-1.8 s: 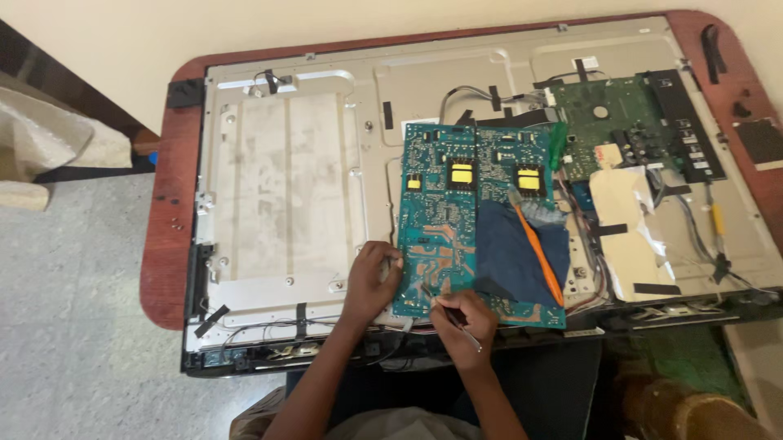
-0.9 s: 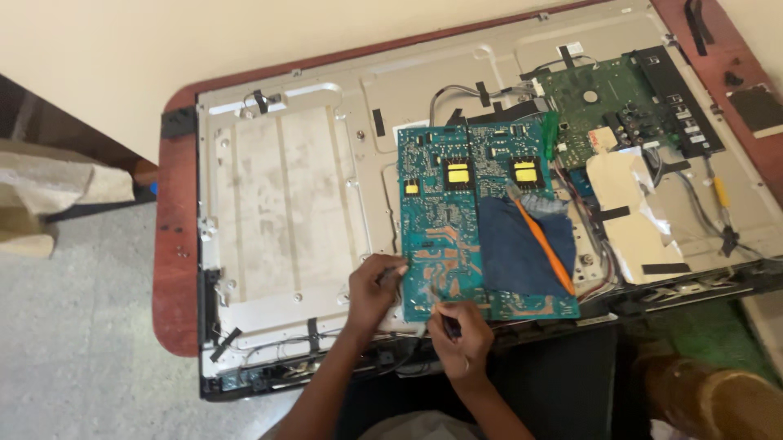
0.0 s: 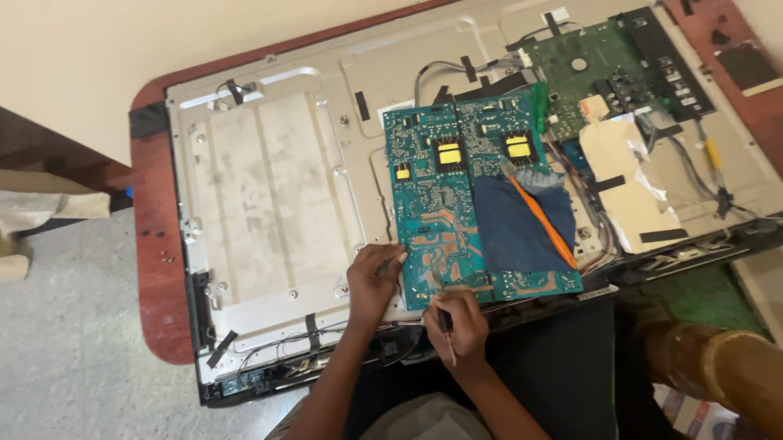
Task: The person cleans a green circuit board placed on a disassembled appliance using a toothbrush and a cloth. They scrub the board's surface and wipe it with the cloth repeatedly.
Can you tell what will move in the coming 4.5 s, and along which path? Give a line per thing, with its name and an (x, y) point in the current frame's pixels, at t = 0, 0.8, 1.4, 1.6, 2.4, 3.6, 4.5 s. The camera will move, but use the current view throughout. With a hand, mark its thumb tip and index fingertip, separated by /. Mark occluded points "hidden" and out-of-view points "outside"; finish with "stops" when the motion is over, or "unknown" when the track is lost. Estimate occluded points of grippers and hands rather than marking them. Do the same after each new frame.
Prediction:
left hand: (401, 256)/(399, 247) (401, 257)/(399, 248) (402, 255)/(399, 248) (403, 254)/(400, 247) (402, 257)/(400, 249) (401, 308)/(409, 315) (417, 303)/(403, 252)

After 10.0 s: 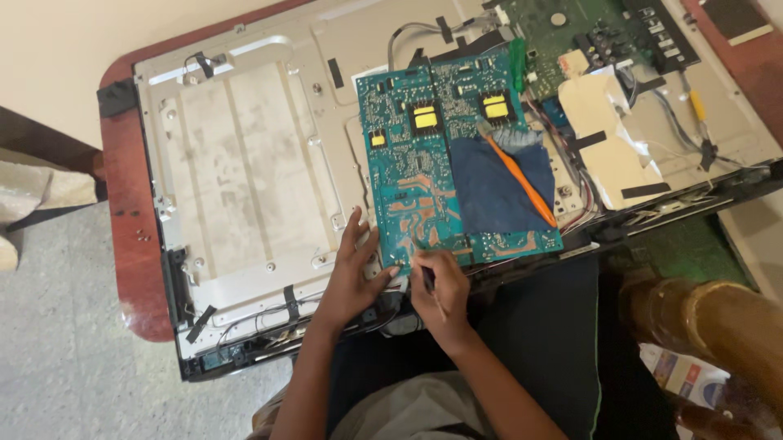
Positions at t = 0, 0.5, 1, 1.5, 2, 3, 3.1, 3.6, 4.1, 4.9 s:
orange toothbrush: (520, 177) (520, 177) (520, 177) (520, 177) (520, 177) (518, 162) (518, 166) (468, 250) stops
thin metal scraping tool: (429, 282) (432, 275) (428, 271) (426, 272) (415, 283) hidden hidden (378, 247) stops
left hand: (394, 271)/(380, 224) (394, 269)/(377, 224) (396, 268)/(377, 223) (395, 268)/(376, 223) (393, 271)/(378, 224) (428, 314)/(432, 310) (438, 323)/(440, 319) (383, 250)/(377, 243) (384, 256)/(382, 246) (385, 251)/(383, 246)
right hand: (411, 261)/(417, 256) (410, 260)/(416, 254) (414, 258)/(418, 251) (411, 259)/(416, 254) (401, 271)/(406, 266) (528, 197)/(542, 189) (526, 190)/(540, 182) (477, 283)/(481, 256) (485, 299)/(479, 286) (494, 287)/(475, 250)

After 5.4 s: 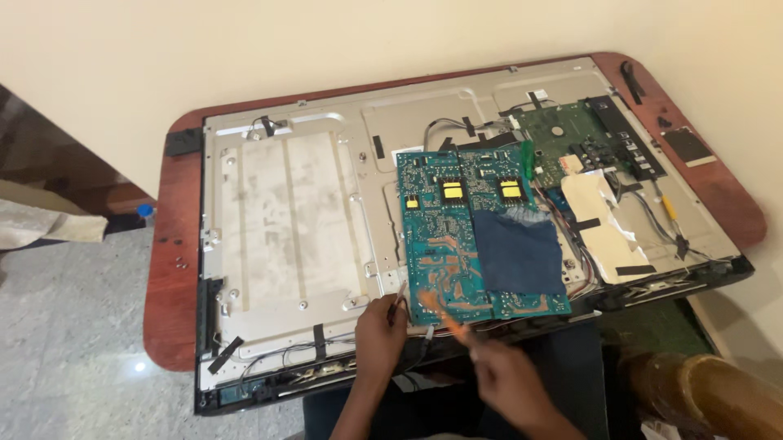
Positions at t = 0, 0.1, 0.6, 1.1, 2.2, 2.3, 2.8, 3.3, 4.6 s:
orange toothbrush: (458, 330) (476, 311) (478, 280) (477, 256) (493, 286) (477, 317) (489, 338) (482, 323) (464, 294)
right hand: (490, 356)/(483, 346) (487, 351)/(477, 333) (490, 333)/(477, 315) (487, 301)/(471, 275) (519, 340)/(516, 340) (521, 346)/(514, 339) (522, 367)/(506, 327) (501, 367)/(486, 332) (476, 330)/(472, 294)

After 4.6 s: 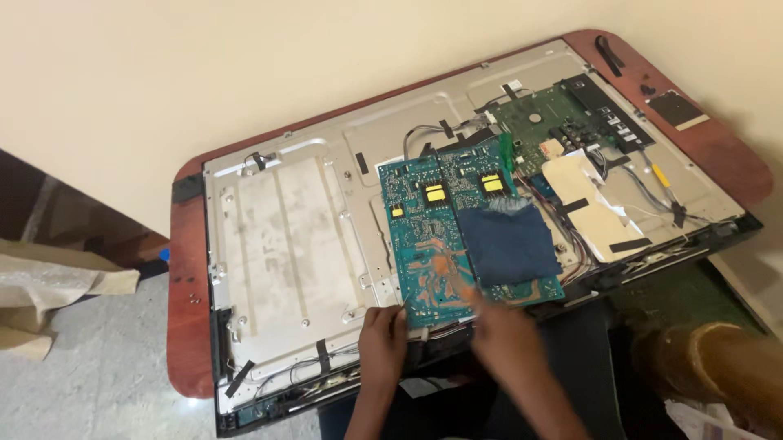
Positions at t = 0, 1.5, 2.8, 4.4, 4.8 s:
orange toothbrush: (465, 292) (517, 242) stops
thin metal scraping tool: hidden (431, 339) (430, 327) (424, 332) (426, 323)
left hand: (400, 312)/(399, 309) (427, 323)/(439, 345) (423, 316)/(434, 340) stops
right hand: (479, 326)/(472, 290) (434, 390)/(434, 335) (426, 373)/(432, 327) (611, 402)/(630, 384) (605, 369)/(613, 350)

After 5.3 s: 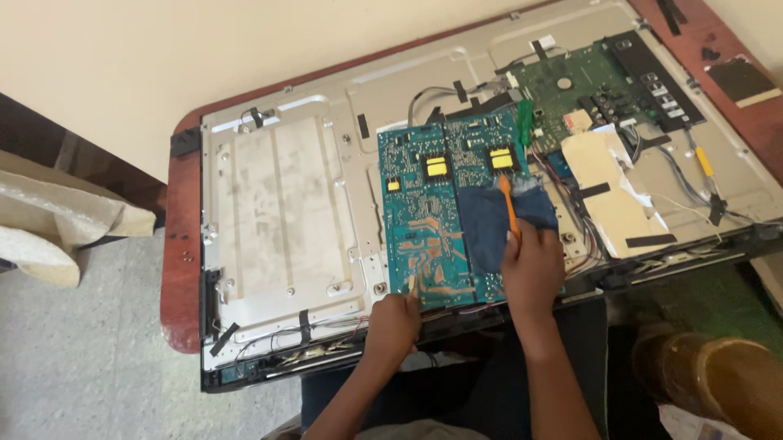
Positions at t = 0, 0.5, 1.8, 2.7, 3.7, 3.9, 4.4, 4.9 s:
orange toothbrush: (513, 224) (472, 239) (465, 238) stops
left hand: (413, 292)/(411, 323) (424, 297)/(420, 329) (416, 300)/(413, 322) (416, 311)/(414, 315) (420, 298)/(410, 319) (418, 302)/(418, 329) (420, 302)/(411, 320) (415, 297)/(405, 316)
right hand: (512, 241)/(518, 228) (473, 250)/(478, 243) (464, 249)/(470, 233) stops

